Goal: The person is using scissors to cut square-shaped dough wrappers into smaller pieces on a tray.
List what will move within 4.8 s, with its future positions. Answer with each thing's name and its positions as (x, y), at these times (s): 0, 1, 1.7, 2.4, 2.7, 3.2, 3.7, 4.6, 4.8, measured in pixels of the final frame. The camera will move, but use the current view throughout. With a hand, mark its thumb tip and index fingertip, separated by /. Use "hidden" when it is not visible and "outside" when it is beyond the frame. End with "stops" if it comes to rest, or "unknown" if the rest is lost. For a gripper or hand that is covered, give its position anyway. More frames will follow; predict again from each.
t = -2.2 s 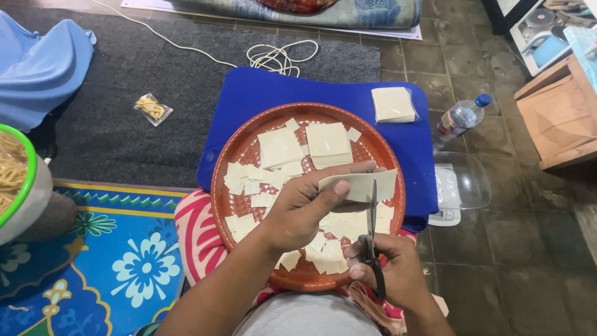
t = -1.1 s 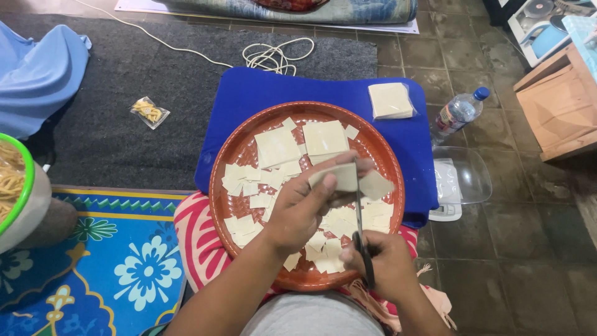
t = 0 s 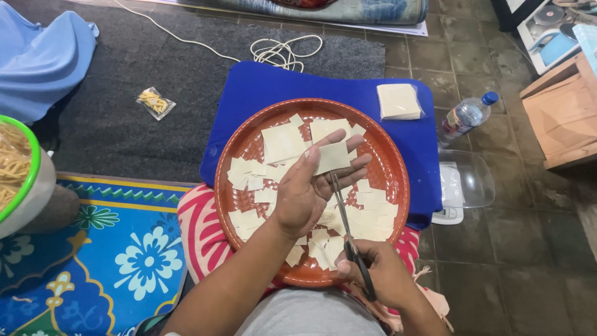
black-handled scissors: (349, 236) (354, 236) (369, 238) (371, 237) (366, 238) (364, 239) (364, 242) (356, 250) (357, 248)
dough wrapper strip: (331, 158) (346, 173) hidden hidden hidden hidden hidden hidden hidden
dough wrapper strip: hidden hidden hidden hidden hidden (301, 222) (298, 213) (323, 192) (323, 193)
left hand: (313, 149)/(342, 130) (335, 165)/(356, 140) (295, 176)/(304, 165) (312, 232)/(303, 214) (307, 230)/(299, 208) (305, 226)/(300, 216) (303, 211)/(301, 208) (317, 188)/(321, 182) (317, 197)/(323, 180)
right hand: (339, 267)/(343, 270) (341, 257)/(348, 264) (361, 255)/(359, 269) (354, 255)/(357, 261) (353, 257)/(351, 255) (350, 259)/(352, 267) (350, 265)/(352, 273) (342, 266)/(352, 277) (343, 263)/(354, 278)

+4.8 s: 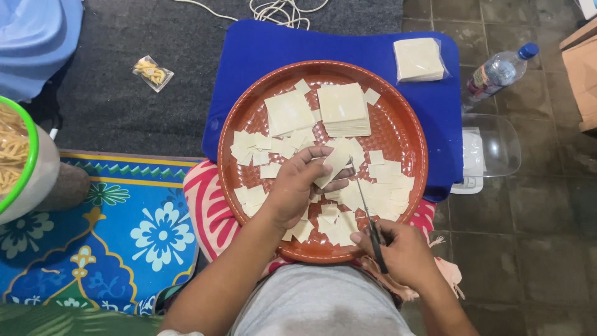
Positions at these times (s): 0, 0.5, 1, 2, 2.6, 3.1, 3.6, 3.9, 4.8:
dough wrapper strip: (332, 165) (333, 160) (335, 161) (341, 177) (332, 171) (338, 160) (339, 165) (328, 159) (345, 174)
left hand: (325, 169)/(332, 151) (329, 167)/(333, 150) (333, 172)/(337, 158) (346, 185)/(347, 167) (341, 175)/(347, 154) (324, 157)/(337, 134) (324, 161)/(336, 133) (313, 154)/(324, 127) (332, 163)/(349, 139)
right hand: (355, 238)/(366, 252) (371, 255)/(377, 257) (370, 263)/(373, 255) (362, 261)/(365, 253) (362, 247)/(372, 254) (363, 263)/(370, 260) (363, 263)/(368, 258) (359, 262)/(365, 258) (357, 257)/(375, 262)

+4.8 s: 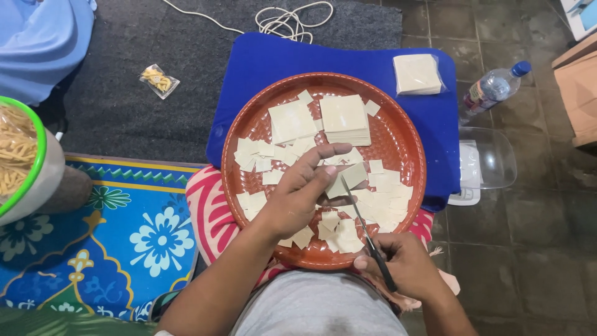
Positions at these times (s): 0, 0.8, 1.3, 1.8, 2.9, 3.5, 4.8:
black-handled scissors: (366, 235) (367, 236) (376, 227) (375, 225) (388, 218) (427, 203) (373, 221)
dough wrapper strip: hidden hidden hidden hidden (352, 226) (371, 207) (359, 153)
left hand: (333, 169)/(350, 147) (332, 172)/(348, 147) (308, 196)/(299, 191) (306, 210)/(296, 188) (347, 229)/(350, 224) (360, 221)/(357, 204) (348, 158)/(357, 139)
right hand: (355, 263)/(373, 269) (357, 261)/(369, 269) (363, 242)/(366, 256) (362, 241)/(365, 256) (362, 233)/(367, 231) (391, 209)/(387, 216) (355, 250)/(355, 240)

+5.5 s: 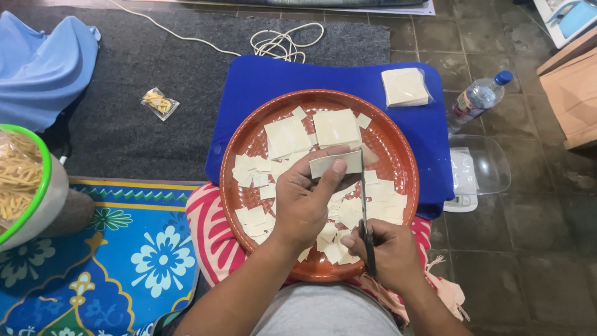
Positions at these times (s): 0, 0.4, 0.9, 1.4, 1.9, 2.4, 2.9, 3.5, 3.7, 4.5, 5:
black-handled scissors: (365, 222) (355, 229) (353, 234) (355, 235) (355, 228) (394, 218) (469, 241) (450, 238) (447, 237) stops
dough wrapper strip: (336, 164) (323, 151) (331, 158) (343, 167) (344, 168) hidden hidden hidden hidden hidden hidden
left hand: (341, 169)/(348, 150) (315, 151)/(339, 130) (314, 153)/(350, 129) (333, 164)/(360, 134) (334, 161)/(360, 134) (294, 175)/(283, 150) (303, 227)/(293, 187) (359, 242)/(360, 201) (354, 241)/(363, 206) (279, 257)/(291, 212) (282, 220)/(282, 186)
right hand: (345, 241)/(356, 251) (341, 257)/(346, 259) (339, 267)/(343, 265) (340, 265)/(343, 264) (343, 254)/(346, 256) (376, 231)/(368, 240) (434, 226)/(435, 218) (416, 227)/(417, 221) stops

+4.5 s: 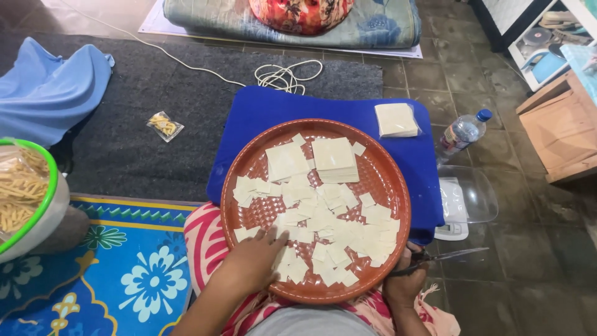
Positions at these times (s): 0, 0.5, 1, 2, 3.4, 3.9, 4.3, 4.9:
left hand: (272, 277)/(285, 233) (275, 240)/(277, 207) (291, 219)/(289, 184) (279, 179)/(278, 183) (270, 180)/(276, 183) (266, 180)/(272, 182) (271, 180)/(276, 180) (273, 179)/(276, 180)

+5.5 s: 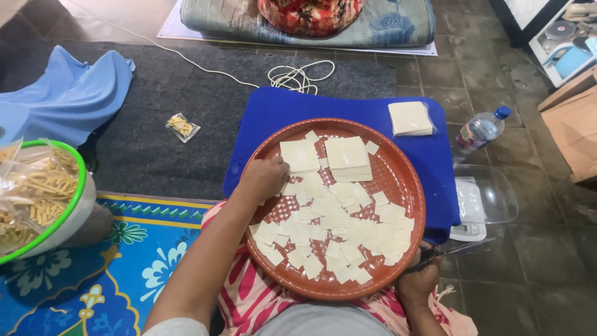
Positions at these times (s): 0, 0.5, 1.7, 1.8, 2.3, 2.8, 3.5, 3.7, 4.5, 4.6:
black-handled scissors: (443, 253) (443, 254) (481, 274) (487, 276) (385, 260) (388, 255) (396, 256) (379, 262) (381, 248) (380, 248)
square dough wrapper: (300, 156) (301, 154) (317, 204) (320, 217) (332, 238) (343, 259) (345, 246) (337, 256) (345, 263) (345, 263)
left hand: (286, 173)/(279, 174) (286, 169)/(283, 172) (304, 187)/(305, 180) (310, 198)/(312, 194) (347, 259)/(353, 252) (338, 257)/(343, 236) (327, 240)/(323, 229) (328, 242)/(321, 236) (348, 273)/(346, 256) (346, 271)/(345, 256)
right hand: (414, 249)/(414, 246) (413, 247)/(413, 246) (443, 256)/(444, 252) (449, 258)/(447, 256) (359, 269)/(363, 247) (367, 262)/(369, 256) (366, 263)/(368, 261) (352, 273)/(354, 268) (356, 260)/(354, 256) (354, 260)/(353, 256)

